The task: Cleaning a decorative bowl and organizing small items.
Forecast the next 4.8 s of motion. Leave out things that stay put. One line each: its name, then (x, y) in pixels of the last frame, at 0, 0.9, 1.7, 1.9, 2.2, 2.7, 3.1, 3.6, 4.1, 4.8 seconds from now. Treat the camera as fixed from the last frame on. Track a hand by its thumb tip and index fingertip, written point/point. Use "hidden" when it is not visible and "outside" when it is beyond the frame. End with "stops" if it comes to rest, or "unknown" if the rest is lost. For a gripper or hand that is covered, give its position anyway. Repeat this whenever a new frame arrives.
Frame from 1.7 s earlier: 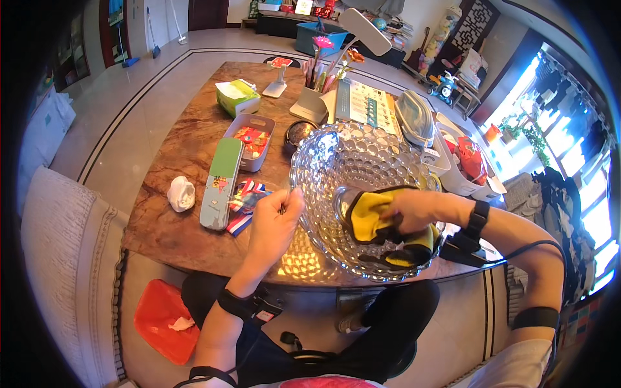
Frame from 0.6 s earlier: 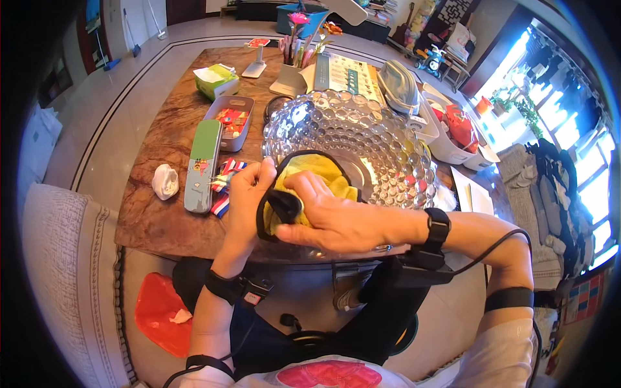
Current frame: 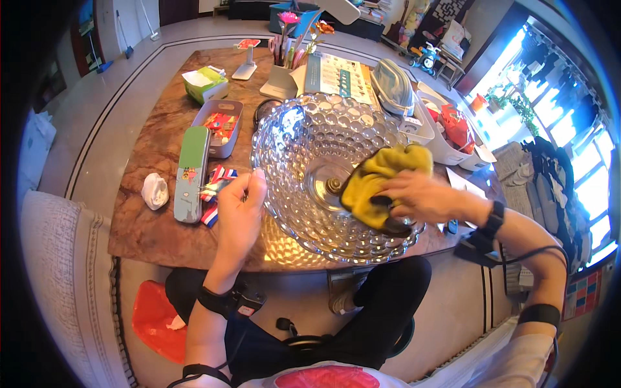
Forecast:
textured glass pedestal bowl: (338, 178) (343, 178) (347, 185) (337, 187) (341, 183) (335, 181) (338, 188) (333, 168) (304, 170) (294, 179)
yellow and grey cleaning cloth: (383, 186) (344, 109) (364, 266) (350, 291) (361, 242) (312, 225) (301, 217) (349, 212) (341, 208) (342, 201)
left hand: (262, 169)/(257, 199) (265, 176)/(262, 204) (249, 151)/(248, 177) (260, 147)/(249, 162) (262, 157)/(251, 170) (248, 152)/(245, 167) (248, 157)/(247, 167) (241, 127)/(243, 136) (201, 134)/(189, 149) (187, 151)/(180, 168)
right hand: (394, 216)/(381, 192) (353, 125)/(348, 91) (385, 261)/(369, 264) (367, 287)/(354, 283) (328, 214)/(359, 195) (270, 233)/(270, 222) (264, 222)/(267, 221) (318, 207)/(325, 177) (292, 187)/(295, 174) (284, 204)/(300, 177)

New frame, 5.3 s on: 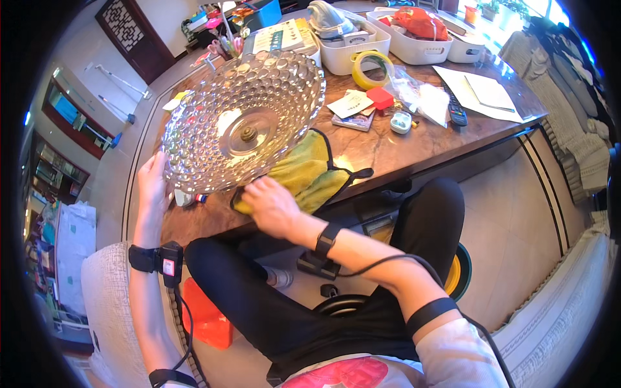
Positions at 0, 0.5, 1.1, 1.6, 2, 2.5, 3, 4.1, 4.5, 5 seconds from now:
textured glass pedestal bowl: (244, 126) (261, 95) (244, 103) (245, 96) (245, 96) (245, 96) (245, 96) (245, 100) (254, 100) (263, 116)
yellow and grey cleaning cloth: (303, 175) (313, 153) (275, 143) (280, 134) (312, 157) (357, 133) (329, 166) (355, 142) (299, 148) (349, 172)
left hand: (163, 149)/(170, 154) (195, 112)/(201, 127) (195, 128)/(210, 145) (191, 146)/(202, 159) unknown
right hand: (254, 209)/(249, 199) (290, 155)/(272, 146) (250, 127)/(255, 122) (258, 139)/(258, 129) (311, 171)/(299, 157) (343, 126)/(348, 124) (311, 174)/(312, 148) (329, 102)/(330, 99) (287, 129)/(286, 120) (313, 114)/(315, 103)

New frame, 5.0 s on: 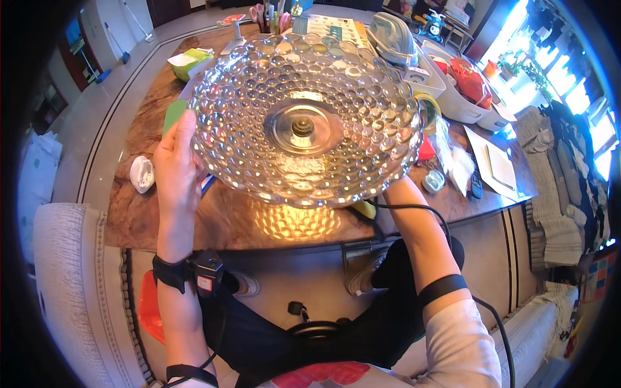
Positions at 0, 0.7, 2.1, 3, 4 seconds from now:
textured glass pedestal bowl: (305, 123) (307, 111) (304, 111) (308, 109) (302, 115)
yellow and grey cleaning cloth: (361, 206) (350, 199) (317, 71) (247, 119) (256, 74)
left hand: (187, 115)/(206, 113) (194, 108)/(209, 107) (210, 122)/(206, 158) (208, 123)/(213, 155) (218, 133)/(211, 169)
right hand: (344, 133)/(347, 121) (288, 197)/(323, 170) (310, 92)/(298, 56) (238, 123)/(222, 98) (200, 76)/(224, 81)

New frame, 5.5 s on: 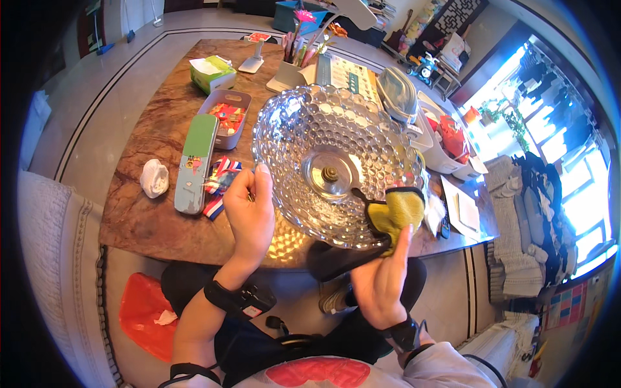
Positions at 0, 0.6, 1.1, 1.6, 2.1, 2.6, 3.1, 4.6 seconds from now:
yellow and grey cleaning cloth: (386, 221) (335, 252) (394, 231) (365, 228) (365, 230) (364, 231) (358, 241) (306, 247)
bunch of small dark and metal trinkets: hidden hidden hidden (325, 157) (333, 172) (337, 185) stops
blue-tinted plastic set square: (223, 180) (223, 180) (223, 180) (223, 180) (223, 180) (223, 180) (223, 180) (236, 174)
left hand: (263, 165)/(257, 196) (255, 154)/(260, 178) (301, 127)/(294, 161) (326, 111)/(324, 154) (318, 146)/(311, 137) (321, 153)/(323, 154) (203, 177)/(218, 142) (222, 185)/(228, 187)
right hand: (409, 223)/(382, 201) (350, 272)/(332, 249) (410, 224)/(402, 211) (371, 221)/(364, 215) (370, 221)/(365, 216) (371, 221)/(364, 217) (384, 221)/(375, 215) (342, 229)/(318, 219)

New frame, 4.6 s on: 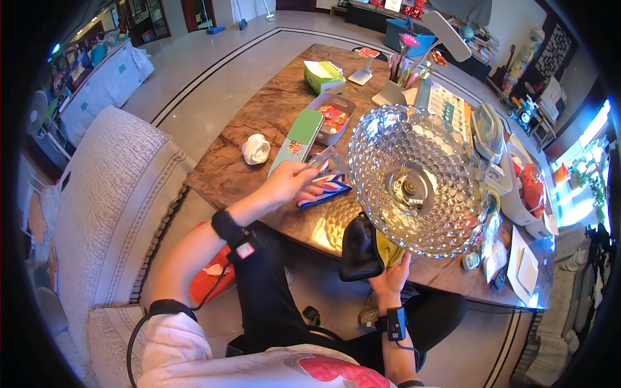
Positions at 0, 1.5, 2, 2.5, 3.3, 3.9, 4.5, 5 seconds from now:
yellow and grey cleaning cloth: (369, 248) (337, 266) (352, 274) (382, 275) (392, 275) (385, 270) (382, 272) (374, 271)
blue-tinted plastic set square: (328, 165) (344, 229) (328, 254) (348, 260) (364, 260) (362, 255) (348, 233) (357, 244)
clear plastic set square: (332, 161) hidden (330, 252) (351, 255) (333, 248) (326, 206) (330, 210) (330, 210)
left hand: (314, 170)/(318, 174) (318, 257)/(339, 251) (324, 260)/(336, 258) (344, 262)/(347, 255) (330, 243)/(329, 234) (329, 201)/(327, 189) (347, 240)/(355, 239) (354, 257)/(363, 255)
right hand: (405, 243)/(388, 227) (325, 276)/(327, 261) (331, 281)/(333, 266) (354, 289)/(366, 268) (369, 280)/(380, 266) (367, 274)/(379, 261) (383, 283)/(379, 258) (351, 269)/(368, 253)

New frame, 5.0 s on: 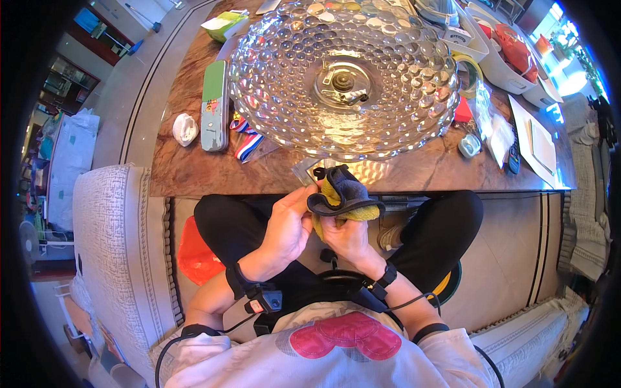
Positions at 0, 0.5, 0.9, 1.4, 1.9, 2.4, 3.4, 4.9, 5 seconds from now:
yellow and grey cleaning cloth: (343, 198) (365, 203) (364, 193) (336, 221) (337, 235) (350, 201) (374, 209) (361, 196) (371, 209)
blue-tinted plastic set square: (311, 175) (321, 202) (330, 235) (321, 210) (312, 185) (322, 226) (347, 81) stops
clear plastic set square: (266, 149) (266, 149) (266, 149) (266, 149) (266, 149) (266, 149) (268, 144) (343, 208) (344, 201)
left hand: (313, 191)/(324, 183) (322, 209)/(329, 193) (335, 233)/(347, 209) (312, 195)/(308, 186) (312, 196)/(320, 192) (323, 241)/(337, 213) (272, 150)/(275, 133) (333, 236)/(345, 229) (339, 224)/(350, 212)
right hand: (317, 205)/(327, 180) (352, 214)/(356, 191) (355, 184)/(346, 186) (341, 221)/(338, 201) (337, 224)/(336, 212) (328, 204)/(326, 193) (397, 197)/(370, 186) (362, 183)/(348, 184) (375, 184)/(354, 184)

